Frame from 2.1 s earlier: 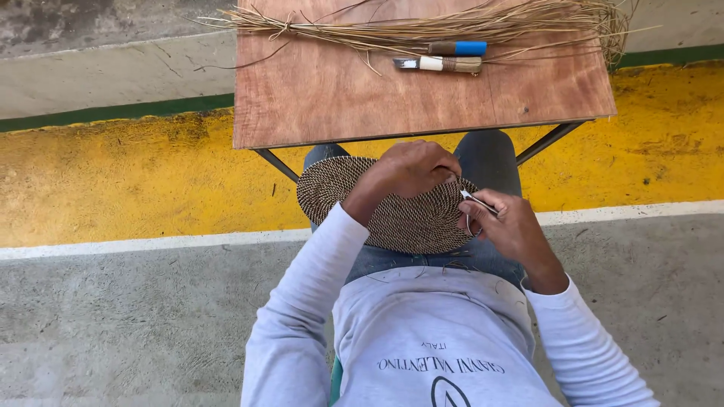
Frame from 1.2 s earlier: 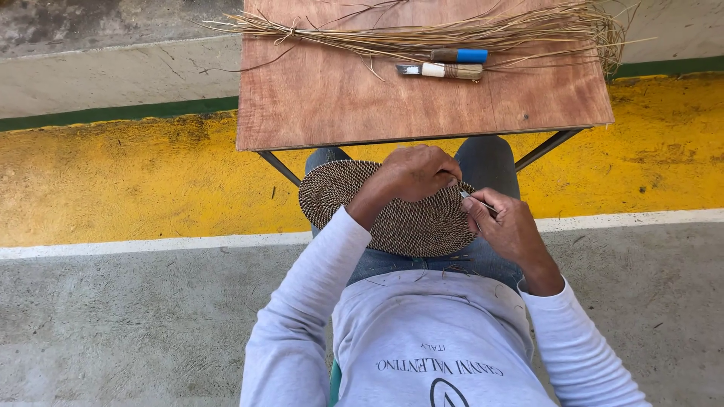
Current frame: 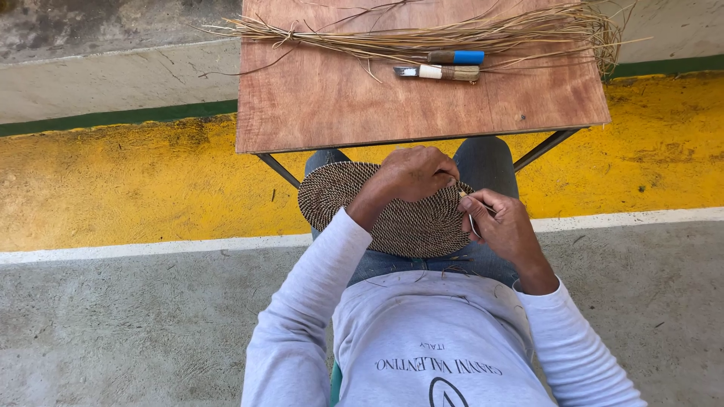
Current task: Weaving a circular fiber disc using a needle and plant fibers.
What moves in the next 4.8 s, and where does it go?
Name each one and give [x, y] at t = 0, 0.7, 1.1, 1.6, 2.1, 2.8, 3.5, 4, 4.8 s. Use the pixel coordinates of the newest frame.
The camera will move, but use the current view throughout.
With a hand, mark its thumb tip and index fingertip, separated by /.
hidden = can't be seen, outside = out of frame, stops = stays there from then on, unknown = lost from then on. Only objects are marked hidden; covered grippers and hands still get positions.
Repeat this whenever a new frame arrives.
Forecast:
small metal nippers: [473, 206] [475, 203] [469, 203] [472, 204] [468, 204] [469, 202] [469, 203] [453, 217] [453, 216]
left hand: [452, 182]/[455, 182] [461, 192]/[456, 185] [455, 171]/[447, 171] [453, 179]/[449, 178] [452, 176]/[449, 175] [453, 178]/[450, 179] [451, 188]/[448, 183] [438, 185]/[449, 160] [438, 191]/[446, 171]
right hand: [463, 200]/[459, 212] [463, 199]/[462, 215] [459, 207]/[455, 209] [460, 200]/[458, 209] [458, 205]/[454, 208] [458, 201]/[454, 209] [456, 200]/[456, 211] [442, 220]/[438, 224] [441, 214]/[442, 228]

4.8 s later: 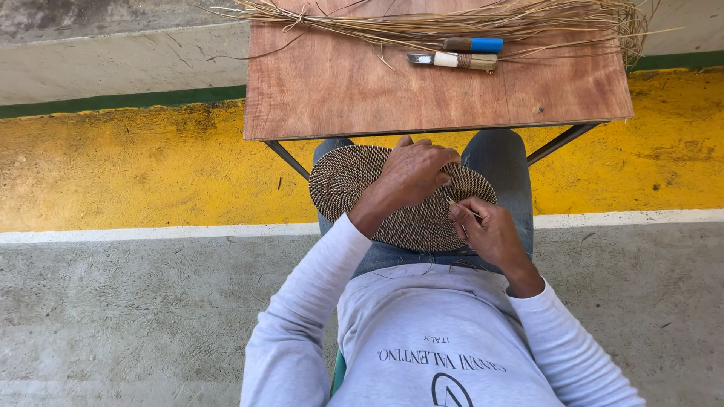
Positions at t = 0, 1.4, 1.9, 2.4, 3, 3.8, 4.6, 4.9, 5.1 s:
small metal nippers: [463, 210] [473, 192] [473, 192] [474, 191] [481, 190] [479, 191] [467, 192] stops
left hand: [448, 185]/[458, 164] [433, 177]/[451, 163] [432, 176]/[450, 165] [433, 177]/[451, 165] [432, 178]/[453, 165] [434, 180]/[454, 166] [434, 171]/[445, 160] [432, 169]/[439, 165] [434, 170]/[439, 165]
right hand: [451, 208]/[451, 222] [458, 195]/[457, 196] [458, 191]/[456, 196] [459, 191]/[458, 198] [470, 190]/[464, 193] [470, 186]/[463, 197] [453, 197]/[452, 196] stops

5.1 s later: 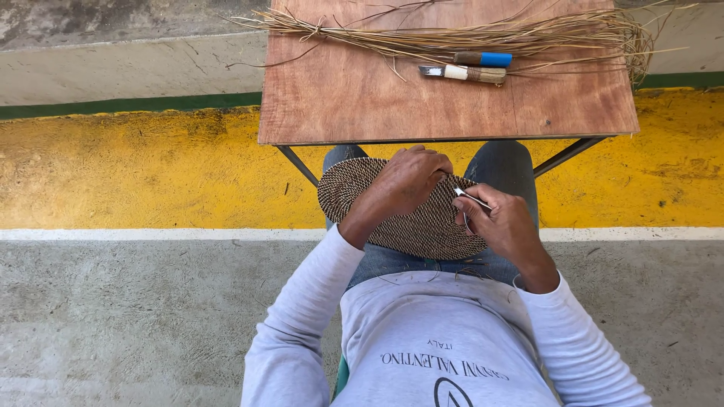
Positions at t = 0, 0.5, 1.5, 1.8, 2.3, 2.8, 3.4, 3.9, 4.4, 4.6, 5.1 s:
left hand: [441, 177]/[447, 173] [440, 176]/[446, 174] [449, 179]/[448, 178] [449, 181]/[446, 178] [447, 181]/[452, 174] [446, 180]/[453, 173] [447, 182]/[452, 175] [430, 175]/[435, 172] [433, 172]/[436, 169] [432, 173]/[434, 173] [415, 164]/[424, 151]
right hand: [456, 202]/[457, 202] [457, 198]/[458, 199] [458, 196]/[459, 199] [460, 202]/[461, 204] [464, 203]/[466, 199] [466, 203]/[466, 201] [467, 202]/[469, 203] [456, 205]/[454, 202] [459, 198]/[455, 201] [460, 197]/[457, 206] [442, 207]/[443, 210]

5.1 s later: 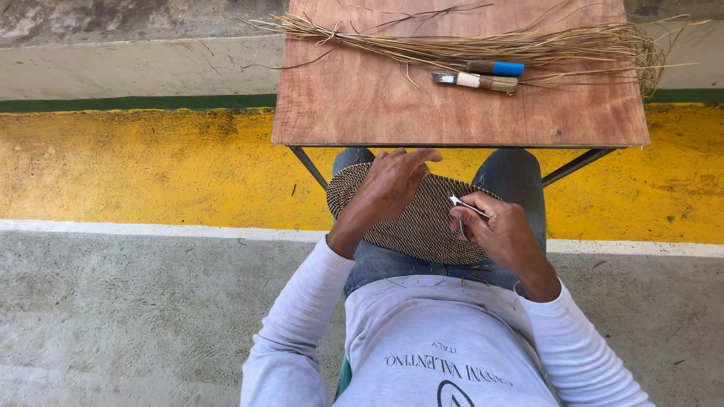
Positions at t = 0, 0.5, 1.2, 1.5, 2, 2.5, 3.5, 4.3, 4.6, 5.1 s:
oval woven fiber mat: [414, 214] [411, 215] [412, 215] [411, 214] [411, 213] [411, 214] [412, 209] [413, 211] [413, 211] [413, 193]
small metal nippers: [466, 207] [456, 200] [457, 199] [457, 199] [453, 199] [452, 196] [507, 205] [463, 207] [465, 209] [497, 221]
left hand: [427, 168]/[435, 156] [428, 173]/[438, 165] [433, 176]/[425, 175] [442, 185]/[424, 174] [431, 168]/[421, 170] [432, 172]/[424, 174] [416, 168]/[406, 171] [416, 172]/[407, 171] [414, 170]/[406, 170] [398, 160]/[391, 161]
right hand: [452, 212]/[452, 215] [441, 205]/[443, 201] [442, 199]/[444, 200] [444, 196]/[447, 201] [440, 204]/[441, 202] [440, 198]/[442, 201] [497, 205]/[491, 209] [451, 209]/[448, 214] [455, 209]/[451, 214] [490, 208]/[483, 218]

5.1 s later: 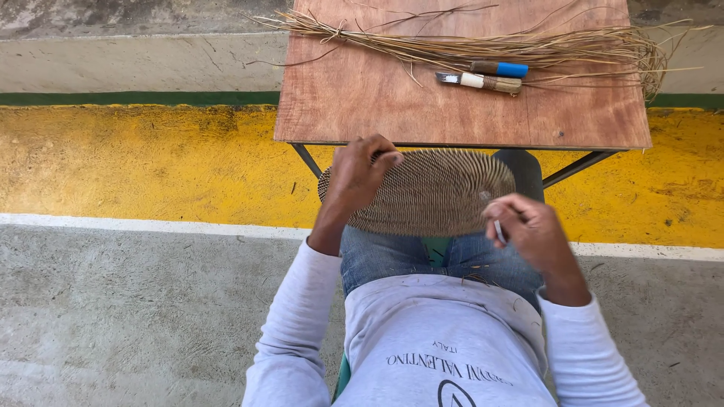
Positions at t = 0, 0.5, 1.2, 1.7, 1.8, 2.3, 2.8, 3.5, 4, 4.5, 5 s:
oval woven fiber mat: [416, 192] [435, 147] [441, 151] [467, 192] [468, 202] [452, 197] [428, 184] [443, 165] [435, 179] [432, 195] [413, 185]
small metal nippers: [500, 222] [519, 191] [586, 167] [524, 185] [523, 185] [574, 191] [541, 184] [543, 151] [538, 144] [482, 172] [455, 164]
left hand: [402, 158]/[395, 160] [373, 132]/[374, 136] [380, 140]/[378, 142] [396, 182]/[395, 166] [395, 195]/[394, 177] [370, 229]/[348, 179] [369, 159]/[378, 151] [465, 108]/[472, 95] [461, 142]/[467, 118] [447, 153]/[452, 134] [422, 152]/[431, 135]
right hand: [493, 209]/[486, 218] [517, 196]/[507, 195] [556, 167]/[554, 167] [531, 185]/[505, 191] [530, 190]/[514, 192] [540, 221]/[558, 203] [507, 187]/[518, 183] [505, 153]/[511, 136] [500, 146]/[501, 141] [469, 175]/[466, 175] [437, 171]/[436, 176]

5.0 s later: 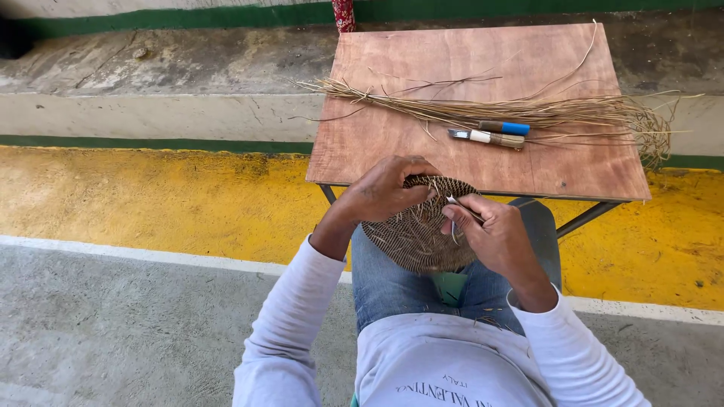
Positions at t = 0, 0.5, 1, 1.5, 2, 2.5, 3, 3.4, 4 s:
oval woven fiber mat: [423, 224] [424, 234] [431, 240] stops
small metal nippers: [460, 207] [444, 214] [443, 219] stops
left hand: [431, 195]/[440, 181] [418, 203]/[420, 190] [419, 209]/[424, 196] [427, 211]/[426, 197] [429, 206]/[427, 199] [421, 208]/[424, 196] [421, 207]/[425, 196] [429, 207]/[426, 199] [418, 205]/[420, 194]
right hand: [445, 212]/[444, 217] [431, 211]/[430, 219] [433, 217]/[432, 229] [435, 217]/[432, 232] [435, 217]/[432, 230] [432, 219]/[434, 227] [431, 218]/[432, 229] [431, 216]/[434, 230] [431, 223]/[434, 232]

